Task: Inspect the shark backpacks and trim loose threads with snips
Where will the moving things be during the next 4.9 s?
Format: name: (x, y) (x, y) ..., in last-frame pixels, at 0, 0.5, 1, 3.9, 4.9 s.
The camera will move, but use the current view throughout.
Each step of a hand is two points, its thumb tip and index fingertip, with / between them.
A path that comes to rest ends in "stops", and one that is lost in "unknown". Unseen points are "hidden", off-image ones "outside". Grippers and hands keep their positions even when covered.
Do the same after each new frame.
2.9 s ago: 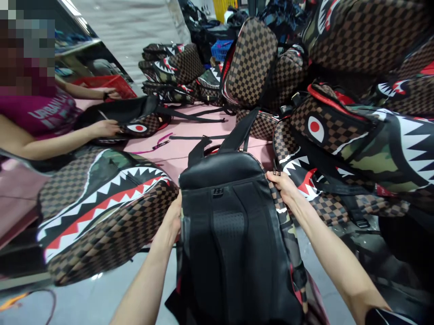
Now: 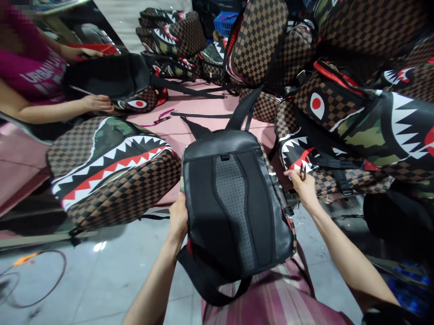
checkered shark backpack: (234, 206) (236, 202) (243, 198) (231, 199) (227, 205)
small dark thread snips: (302, 172) (288, 196) hidden (288, 187) (292, 197)
left hand: (184, 193)/(193, 197) (195, 209)/(196, 207) (190, 210)/(193, 221) (177, 225)/(179, 223) (127, 236)/(132, 235)
right hand: (285, 174)/(280, 178) (279, 197)/(283, 204) (282, 199)/(282, 201) (281, 192)/(285, 189) (281, 198)/(283, 190)

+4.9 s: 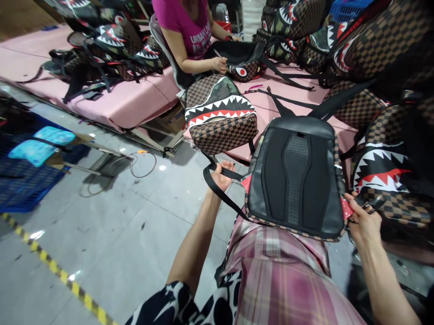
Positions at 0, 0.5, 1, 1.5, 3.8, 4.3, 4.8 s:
checkered shark backpack: (296, 178) (316, 181) (304, 178) (297, 176) (305, 172) (301, 162) (299, 183)
right hand: (351, 201)/(355, 196) outside unknown

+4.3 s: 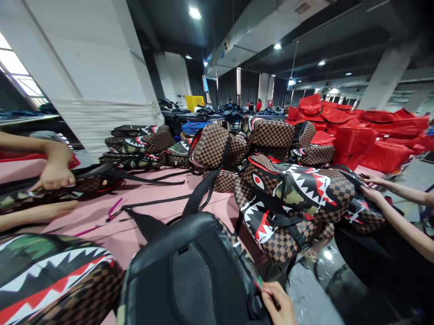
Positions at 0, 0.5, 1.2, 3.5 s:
checkered shark backpack: (190, 278) (200, 309) (189, 311) (198, 321)
right hand: (263, 293)/(258, 296) (262, 300)/(260, 295) (211, 244)/(207, 245) (221, 229)/(225, 237)

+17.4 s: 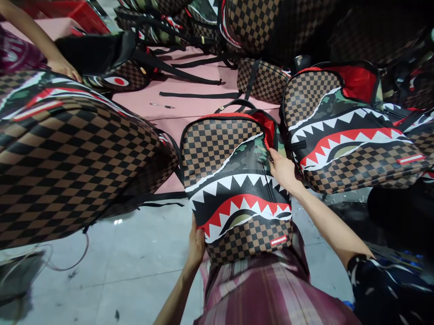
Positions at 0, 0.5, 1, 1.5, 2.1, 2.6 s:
checkered shark backpack: (237, 188) (240, 197) (248, 200) (249, 204) (245, 204) (243, 204)
small dark thread snips: hidden (288, 142) (302, 147) (290, 152) (284, 149) (280, 148)
left hand: (200, 225)/(198, 208) (204, 193)/(199, 177) (280, 137)/(259, 139) (279, 135)/(259, 139) (276, 135)/(257, 141) (272, 134)/(254, 143)
right hand: (272, 163)/(269, 151) (272, 143)/(281, 149) (288, 151)/(292, 153) (288, 154)/(286, 148) (283, 151)/(280, 147) (278, 151)/(275, 147)

